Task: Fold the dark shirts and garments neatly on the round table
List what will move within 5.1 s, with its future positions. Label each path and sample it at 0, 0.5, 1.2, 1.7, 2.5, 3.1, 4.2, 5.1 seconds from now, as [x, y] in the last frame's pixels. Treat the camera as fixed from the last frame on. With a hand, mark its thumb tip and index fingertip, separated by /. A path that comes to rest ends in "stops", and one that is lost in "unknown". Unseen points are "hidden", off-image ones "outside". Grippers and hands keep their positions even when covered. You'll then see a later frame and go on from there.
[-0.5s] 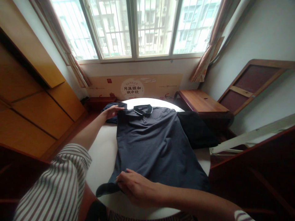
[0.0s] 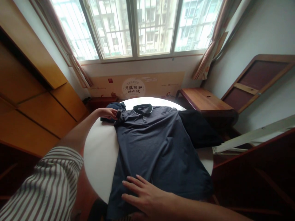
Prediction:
dark grey-blue polo shirt: [152, 149] [151, 146] [150, 143] [149, 144] [149, 148] [147, 140] [146, 140] [145, 142]
left hand: [117, 119]/[119, 114] [114, 105]/[112, 106] [133, 195]/[136, 177] [109, 193]/[113, 191] [133, 114]/[132, 110] [133, 106]/[134, 102] [112, 175]/[114, 174] [105, 108]/[101, 106]
right hand: outside/[122, 198] [156, 203]/[141, 189] [181, 179]/[169, 171] [198, 184]/[187, 184] [153, 112]/[154, 107] unknown

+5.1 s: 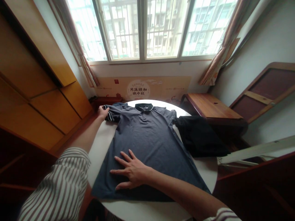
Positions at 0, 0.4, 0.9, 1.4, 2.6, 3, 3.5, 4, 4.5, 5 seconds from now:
left hand: [109, 108]/[106, 106] [123, 118]/[123, 115] [121, 118]/[120, 113] [122, 118]/[121, 114] [147, 152]/[148, 151] [146, 188]/[149, 192] [135, 184]/[147, 183] [106, 198]/[122, 192] [80, 202]/[90, 192] [99, 154]/[99, 153]
right hand: [117, 193]/[110, 173] [111, 196]/[113, 191] [124, 167]/[128, 164] [169, 114]/[173, 113] [165, 194]/[163, 179] [167, 193]/[162, 189] [168, 186]/[161, 182] [212, 196]/[192, 176] [222, 210]/[200, 198] unknown

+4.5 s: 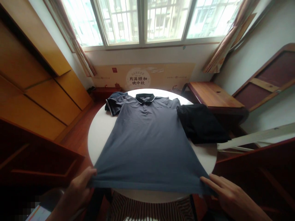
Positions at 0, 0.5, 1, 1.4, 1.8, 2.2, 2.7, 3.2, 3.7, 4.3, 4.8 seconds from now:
dark grey-blue polo shirt: [147, 135] [145, 138] [146, 137] [147, 137] [147, 138] [145, 142] [147, 143] [146, 143] [144, 142] stops
left hand: [87, 183]/[97, 175] [102, 142]/[102, 141] [113, 108]/[111, 108] [127, 104]/[128, 100] [135, 113]/[133, 109] stops

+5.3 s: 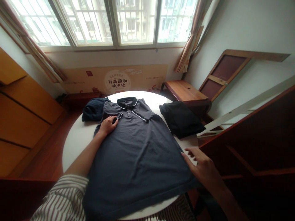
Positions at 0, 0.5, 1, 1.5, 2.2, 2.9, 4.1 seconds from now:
dark grey-blue polo shirt: [132, 147] [133, 147] [134, 142] [134, 141] [135, 142] [135, 144] [133, 144]
left hand: [118, 120]/[117, 116] [117, 120]/[116, 116] [153, 196]/[151, 187] [142, 196]/[149, 190] [117, 203]/[124, 200] [119, 148]/[123, 136] [93, 137]/[93, 138]
right hand: [182, 154]/[182, 151] [157, 145]/[152, 136] [169, 197]/[160, 181] [171, 191]/[164, 186] [180, 182]/[182, 188] [154, 150]/[148, 137] [127, 146]/[123, 136]

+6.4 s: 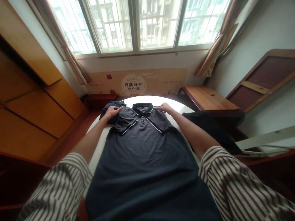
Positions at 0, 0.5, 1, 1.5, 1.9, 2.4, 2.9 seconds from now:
dark grey-blue polo shirt: [144, 157] [144, 156] [143, 155] [144, 155] [145, 155] [145, 151] [147, 145]
left hand: [123, 108]/[121, 111] [122, 108]/[121, 109] [122, 109]/[121, 110] [122, 109]/[121, 110] [121, 108]/[121, 110] [121, 103]/[120, 102] [121, 205]/[128, 190]

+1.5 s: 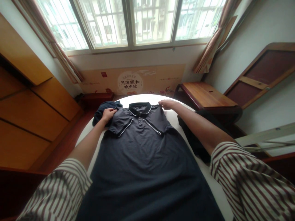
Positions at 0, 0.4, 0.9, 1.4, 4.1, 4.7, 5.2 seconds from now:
dark grey-blue polo shirt: [142, 158] [143, 158] [144, 155] [145, 151] [144, 122] [145, 124] [147, 137]
left hand: [118, 110]/[116, 111] [117, 109]/[116, 110] [116, 103]/[115, 102] outside/[125, 205] [120, 101]/[118, 97] [131, 144]/[137, 143] [131, 157]/[136, 156]
right hand: [163, 109]/[160, 108] [158, 109]/[162, 108] [162, 99]/[163, 97] [196, 219]/[184, 199] [167, 100]/[169, 101] [161, 144]/[160, 142] [160, 166]/[158, 166]

